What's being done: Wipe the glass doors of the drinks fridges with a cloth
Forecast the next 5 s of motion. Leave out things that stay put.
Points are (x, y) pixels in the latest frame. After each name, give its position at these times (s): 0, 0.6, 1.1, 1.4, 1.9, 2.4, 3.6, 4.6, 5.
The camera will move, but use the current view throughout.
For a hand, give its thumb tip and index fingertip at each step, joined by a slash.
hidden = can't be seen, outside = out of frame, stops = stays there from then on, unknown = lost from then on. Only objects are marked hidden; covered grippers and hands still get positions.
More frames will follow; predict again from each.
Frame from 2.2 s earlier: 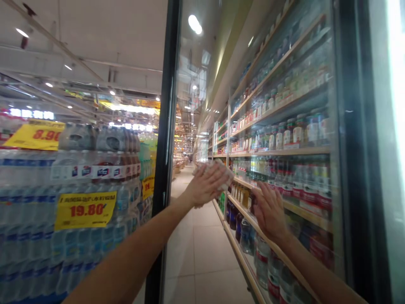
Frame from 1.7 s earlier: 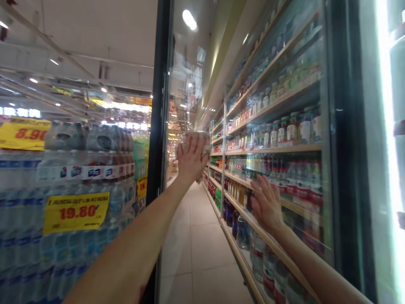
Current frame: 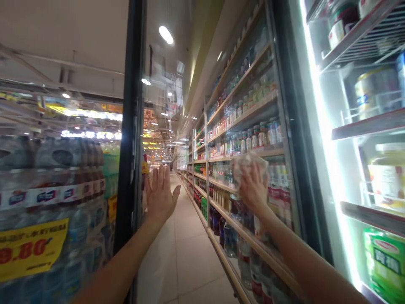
white cleaning cloth: (249, 171) (246, 166) (224, 173) (275, 173) (270, 198) (249, 205) (291, 238) (222, 256) (202, 255)
left hand: (178, 185)/(168, 168) (178, 185)/(167, 167) (178, 185)/(167, 168) (178, 185)/(168, 169) (180, 205)/(172, 187) (184, 220)/(178, 202) (193, 252)/(187, 231) (187, 263)/(186, 241) (173, 277)/(174, 255)
right hand: (240, 179)/(239, 165) (241, 173)/(241, 160) (224, 179)/(221, 167) (267, 179)/(270, 166) (256, 200)/(256, 186) (245, 212)/(242, 198) (275, 245)/(273, 228) (224, 269)/(216, 254) (206, 265)/(199, 251)

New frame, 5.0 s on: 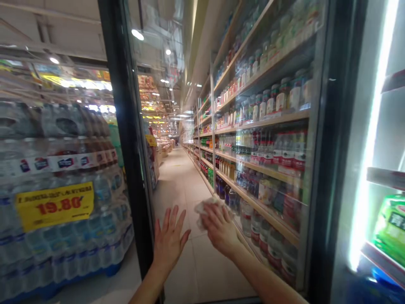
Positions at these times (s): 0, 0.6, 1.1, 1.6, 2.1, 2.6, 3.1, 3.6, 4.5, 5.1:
white cleaning cloth: (211, 213) (172, 236) (179, 218) (248, 200) (277, 211) (293, 212) (283, 201) (276, 191) (228, 197) (232, 191)
left hand: (185, 228)/(185, 212) (150, 250)/(151, 232) (158, 238)/(156, 221) (193, 222)/(186, 205) (196, 222)/(189, 207) unknown
right hand: (214, 221)/(207, 210) (165, 246)/(158, 239) (169, 230)/(162, 223) (237, 212)/(237, 199) (263, 216)/(268, 202) (276, 217)/(283, 203) (269, 210)/(269, 196) (265, 200)/(264, 188) (231, 207)/(224, 197) (233, 201)/(227, 191)

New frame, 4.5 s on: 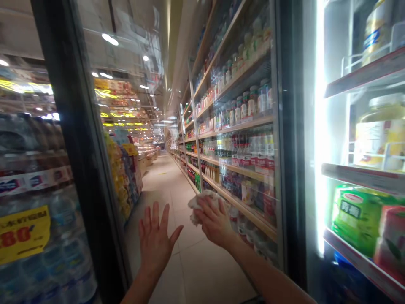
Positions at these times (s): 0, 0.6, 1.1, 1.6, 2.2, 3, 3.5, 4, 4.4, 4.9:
white cleaning cloth: (204, 205) (207, 198) (210, 195) (214, 191) (240, 176) (258, 199) (255, 213) (214, 238) (225, 212) (197, 208)
left hand: (177, 223)/(166, 206) (178, 223)/(166, 206) (177, 223)/(167, 206) (176, 223)/(167, 206) (176, 215)/(167, 197) (173, 224)/(167, 206) (171, 240)/(167, 222) (171, 247)/(167, 230) (159, 251)/(149, 234) (154, 251)/(147, 233)
right hand: (207, 215)/(200, 205) (209, 209)/(203, 199) (212, 205)/(206, 194) (213, 200)/(207, 190) (237, 186)/(237, 171) (241, 203)/(246, 188) (241, 221)/(243, 207) (214, 248)/(207, 237) (217, 227)/(217, 212) (193, 219)/(189, 205)

